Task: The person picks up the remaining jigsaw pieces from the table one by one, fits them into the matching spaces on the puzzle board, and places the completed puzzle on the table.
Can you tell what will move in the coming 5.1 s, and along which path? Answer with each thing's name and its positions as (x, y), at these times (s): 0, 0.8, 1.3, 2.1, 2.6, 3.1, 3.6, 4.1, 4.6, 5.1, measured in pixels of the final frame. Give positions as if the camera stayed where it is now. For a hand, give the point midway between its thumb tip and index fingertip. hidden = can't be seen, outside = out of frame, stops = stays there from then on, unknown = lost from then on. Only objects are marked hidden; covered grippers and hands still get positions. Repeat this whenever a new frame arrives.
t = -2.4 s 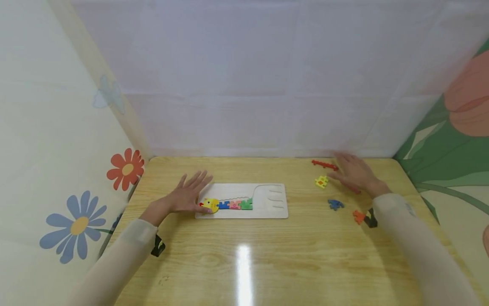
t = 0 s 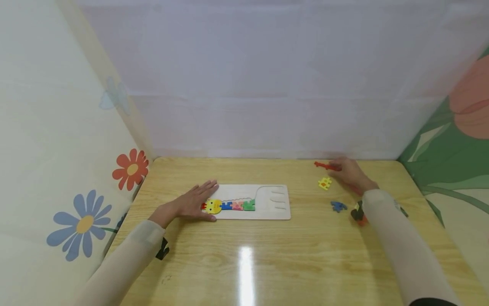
long red puzzle piece: (328, 167) (326, 168) (325, 170) (326, 170) (325, 169) (324, 169) (322, 168) (317, 168) (313, 170) (308, 171)
right hand: (321, 168) (320, 170) (319, 171) (319, 172) (318, 171) (317, 172) (316, 171) (311, 171) (307, 172) (302, 173)

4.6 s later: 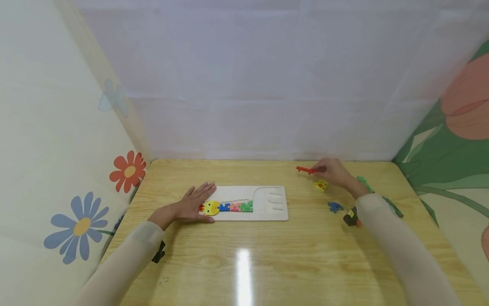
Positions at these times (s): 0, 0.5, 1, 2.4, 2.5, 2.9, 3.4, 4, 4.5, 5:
long red puzzle piece: (310, 171) (306, 172) (301, 173) (286, 178) (286, 179) (282, 180) (277, 181) (270, 182) (266, 184) (261, 186)
right hand: (304, 173) (300, 174) (295, 176) (281, 180) (281, 181) (277, 182) (272, 183) (265, 185) (261, 186) (256, 189)

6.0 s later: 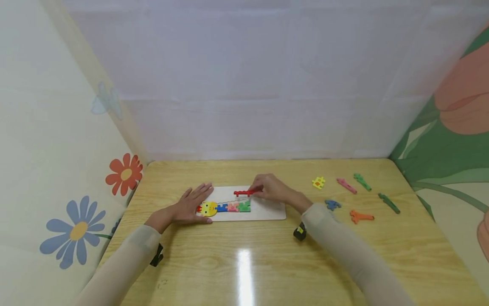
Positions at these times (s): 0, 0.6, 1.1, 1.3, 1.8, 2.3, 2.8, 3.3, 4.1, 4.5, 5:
long red puzzle piece: (247, 193) (241, 195) (236, 198) (235, 199) (233, 199) stops
right hand: (242, 195) (236, 197) (231, 200) (230, 200) (228, 201) stops

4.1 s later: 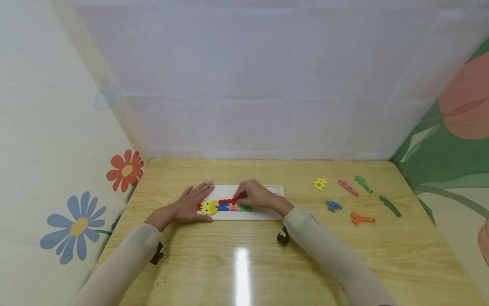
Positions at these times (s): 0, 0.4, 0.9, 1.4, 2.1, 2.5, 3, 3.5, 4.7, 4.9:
right hand: (226, 202) (227, 201) (227, 202) (225, 204) (227, 202) (233, 198) (239, 197) (245, 198) (262, 193) (266, 193)

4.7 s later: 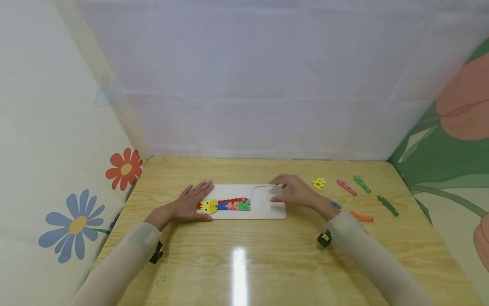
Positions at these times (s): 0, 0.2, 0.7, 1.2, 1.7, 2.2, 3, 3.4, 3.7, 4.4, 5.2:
right hand: (262, 192) (266, 192) (277, 188) (289, 183) (298, 182) (305, 181) (310, 182) stops

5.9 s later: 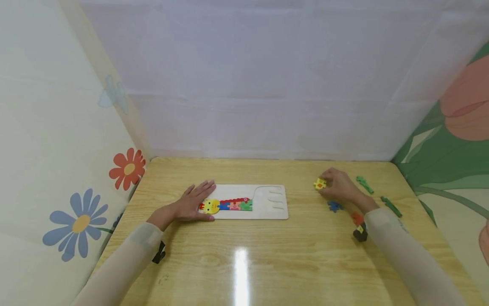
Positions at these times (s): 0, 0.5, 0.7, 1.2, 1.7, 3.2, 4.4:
small yellow puzzle piece: (320, 184) (319, 184) (317, 184) (314, 184) (311, 185) (299, 187) (289, 191)
right hand: (312, 185) (310, 184) (308, 185) (305, 185) (302, 186) (290, 188) (279, 193)

